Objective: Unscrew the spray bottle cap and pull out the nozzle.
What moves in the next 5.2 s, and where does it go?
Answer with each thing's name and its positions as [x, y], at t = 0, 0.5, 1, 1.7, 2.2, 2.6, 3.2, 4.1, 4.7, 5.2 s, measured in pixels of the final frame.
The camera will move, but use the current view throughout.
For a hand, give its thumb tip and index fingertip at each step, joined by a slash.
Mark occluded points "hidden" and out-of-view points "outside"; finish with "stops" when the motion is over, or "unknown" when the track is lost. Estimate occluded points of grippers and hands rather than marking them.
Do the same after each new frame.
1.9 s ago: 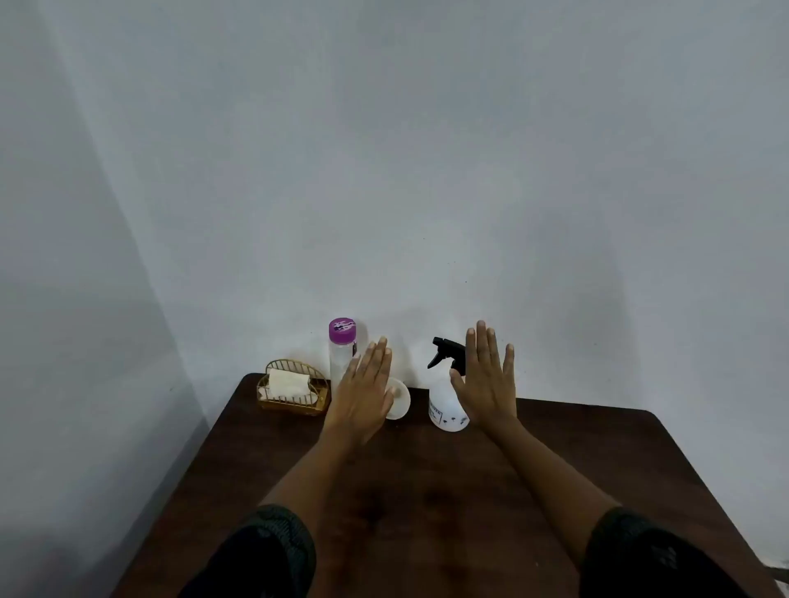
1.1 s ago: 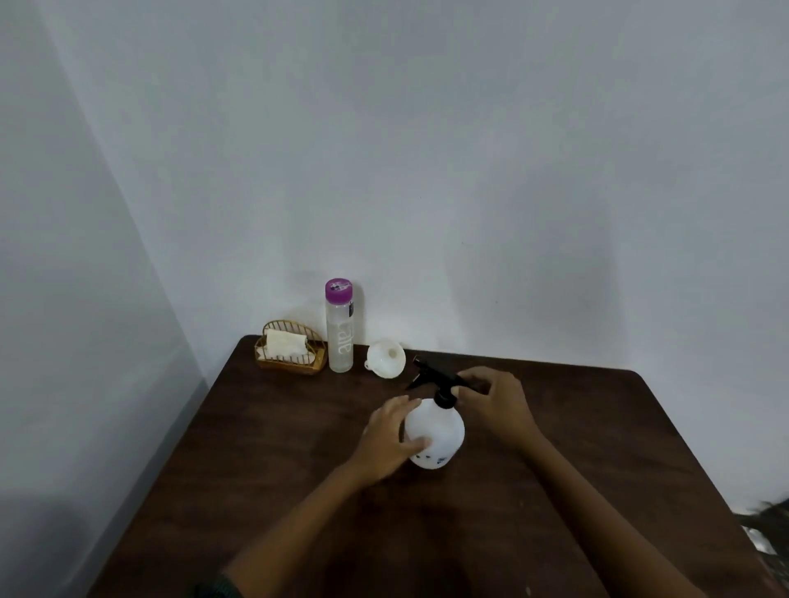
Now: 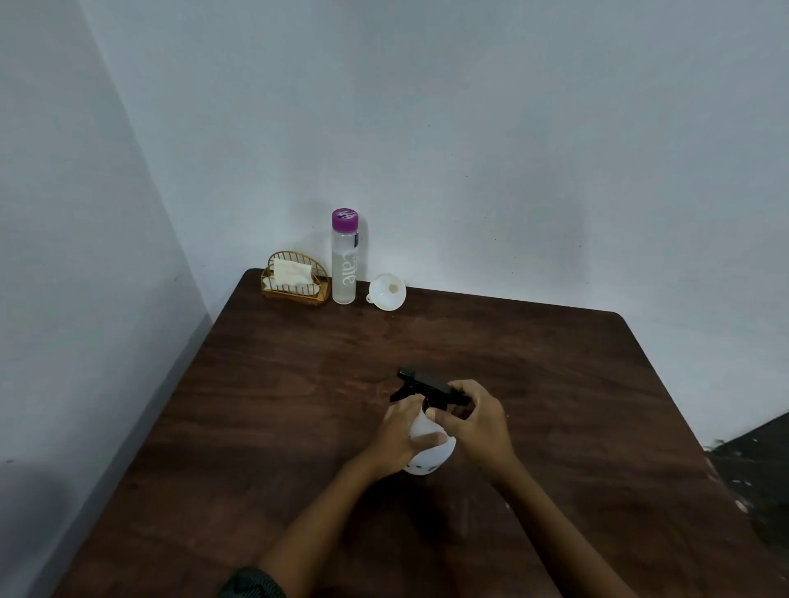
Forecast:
right hand: [428, 410]/[439, 393] [427, 417]/[446, 343] [430, 419]/[453, 357] [427, 416]/[446, 364] [425, 416]/[441, 390] [429, 420]/[432, 392] [426, 417]/[434, 395] [436, 427]/[432, 391] [426, 423]/[434, 391] [425, 421]/[434, 393]

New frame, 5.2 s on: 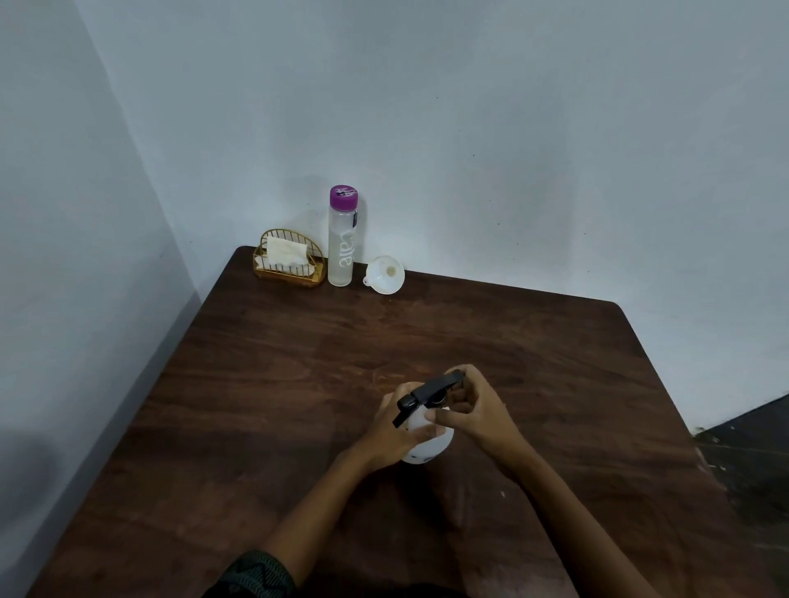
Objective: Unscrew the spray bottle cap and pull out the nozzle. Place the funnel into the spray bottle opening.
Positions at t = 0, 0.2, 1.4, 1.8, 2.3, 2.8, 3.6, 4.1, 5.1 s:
white spray bottle body: [427, 435] [427, 434] [425, 435] [426, 432] [425, 431] [404, 415] [395, 412] stops
black spray nozzle with tube: [429, 391] [429, 393] [429, 390] [452, 371] [592, 320] [588, 328] [483, 403] stops
white plastic funnel: [385, 275] [385, 275] [385, 275] [385, 275] [385, 275] [385, 275] [385, 275] [384, 268] [425, 330]
left hand: [449, 425]/[434, 391] [447, 426]/[432, 390] [452, 426]/[435, 390] [440, 426]/[433, 390] [442, 427]/[430, 388] [422, 411]/[405, 373] [337, 369]/[321, 351] [348, 380]/[317, 337] [352, 298]/[371, 296]
right hand: [426, 411]/[435, 382] [436, 408]/[430, 384] [425, 414]/[435, 379] [450, 391]/[445, 369] [559, 328]/[552, 319] [569, 343]/[571, 343] [487, 360]/[505, 359] [396, 268]/[401, 253] [443, 312]/[435, 313]

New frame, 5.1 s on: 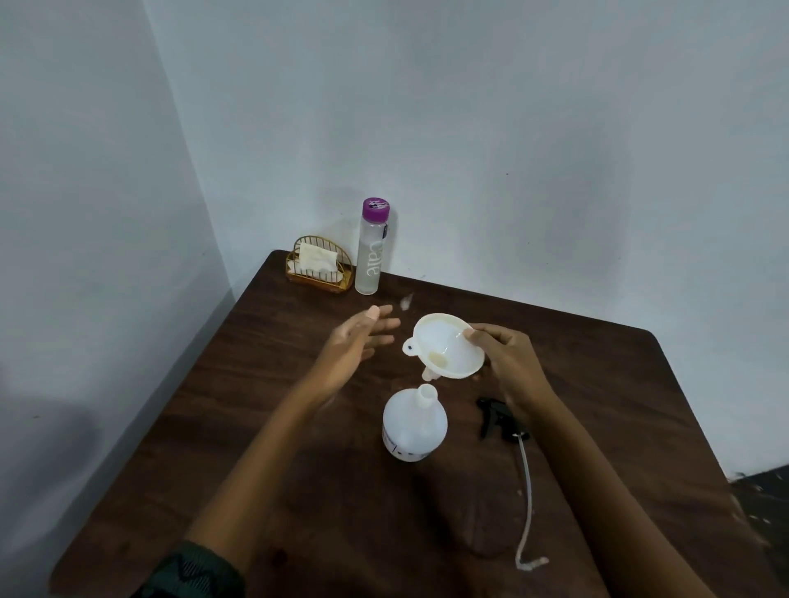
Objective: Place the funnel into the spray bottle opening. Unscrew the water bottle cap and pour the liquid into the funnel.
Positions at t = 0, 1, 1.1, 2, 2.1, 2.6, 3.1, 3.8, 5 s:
white plastic funnel: [446, 346] [436, 371] stops
clear water bottle: [371, 256] [371, 256] [371, 256] [371, 256] [371, 256] [413, 263] [517, 313] [525, 427] [532, 409]
purple bottle cap: [376, 210] [376, 210] [376, 210] [376, 210] [376, 209] [422, 209] [544, 235] [575, 348] [569, 336]
left hand: [378, 309]/[396, 308] [401, 362]/[415, 352] [399, 362]/[414, 354] [385, 227]/[355, 191] [392, 230]/[365, 191] [439, 234]/[420, 198] [556, 247]/[552, 220] [602, 376]/[576, 318] [548, 305]/[550, 281]
right hand: [466, 329]/[457, 330] [455, 356]/[443, 364] [453, 359]/[443, 368] [421, 267]/[414, 270] [417, 265]/[410, 269] [439, 266]/[446, 246] [493, 299]/[514, 263] [513, 406]/[532, 352] [512, 400]/[538, 344]

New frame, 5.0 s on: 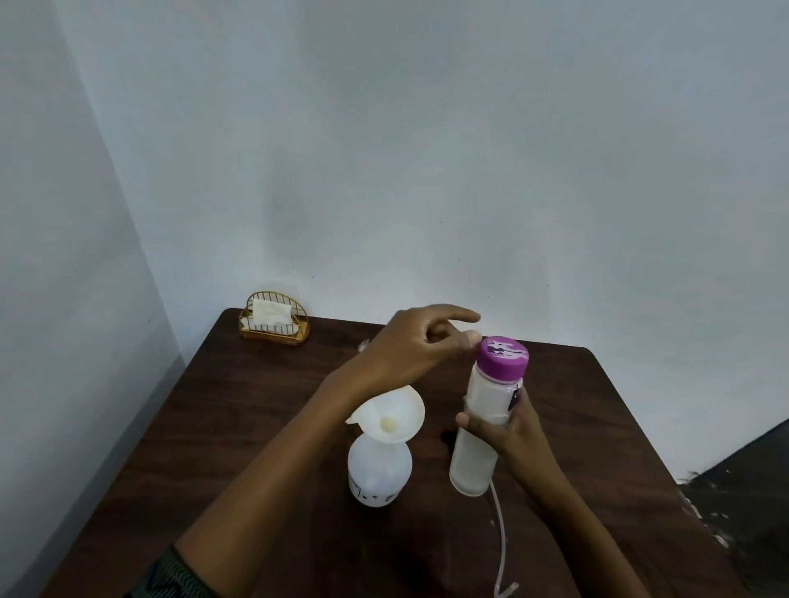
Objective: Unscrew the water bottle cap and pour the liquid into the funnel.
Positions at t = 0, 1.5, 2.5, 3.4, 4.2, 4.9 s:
clear water bottle: [483, 432] [479, 448] [488, 427] [469, 412] [488, 406] [488, 399]
purple bottle cap: [502, 358] [469, 372] [332, 340] hidden [300, 459] [300, 459]
left hand: [478, 332]/[479, 312] [469, 392]/[499, 360] [354, 351]/[328, 310] [395, 455]/[342, 358] [413, 436]/[353, 340] [415, 435]/[347, 339]
right hand: [460, 423]/[480, 369] [445, 434]/[467, 392] [456, 428]/[474, 378] [448, 434]/[453, 379] [455, 429]/[450, 375] [466, 421]/[449, 372]

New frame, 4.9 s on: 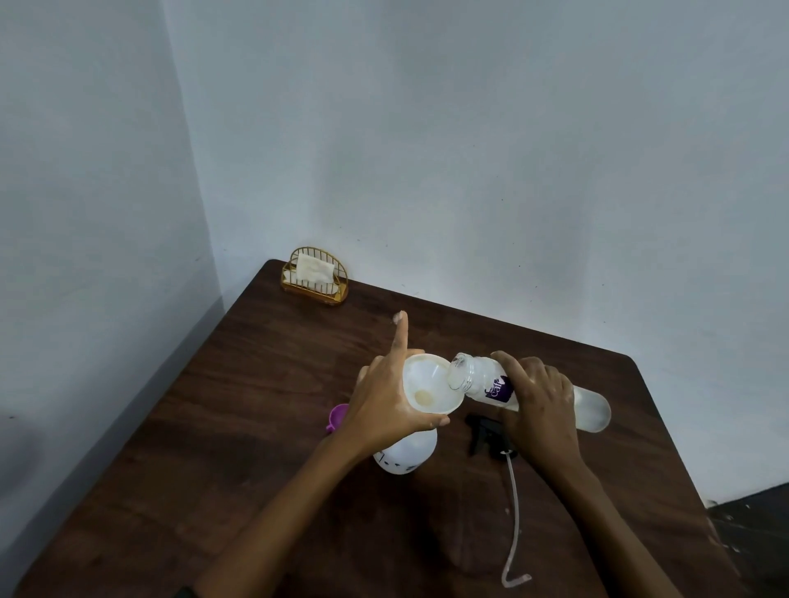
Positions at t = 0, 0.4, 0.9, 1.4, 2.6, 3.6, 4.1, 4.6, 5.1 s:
right hand: [503, 410]/[497, 358] [506, 408]/[500, 354] [503, 405]/[499, 351] [507, 404]/[498, 349] [506, 407]/[495, 352] [505, 406]/[496, 349] [508, 402]/[497, 346] [514, 402]/[500, 346] [517, 399]/[501, 344]

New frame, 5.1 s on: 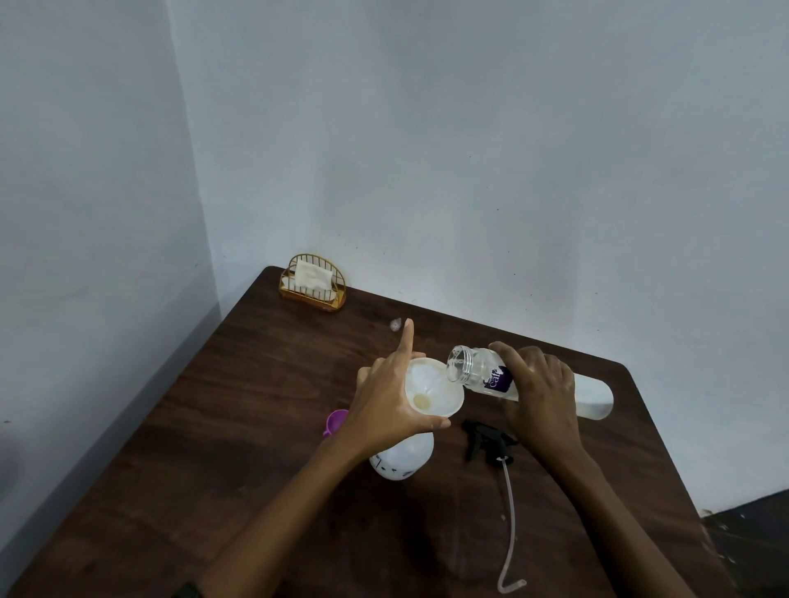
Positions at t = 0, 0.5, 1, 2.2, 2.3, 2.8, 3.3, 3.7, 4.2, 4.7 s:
right hand: [511, 403]/[495, 348] [510, 401]/[495, 348] [508, 401]/[497, 347] [516, 399]/[500, 344] [516, 398]/[501, 344] [514, 398]/[500, 343] [515, 394]/[500, 342] [517, 393]/[502, 341] stops

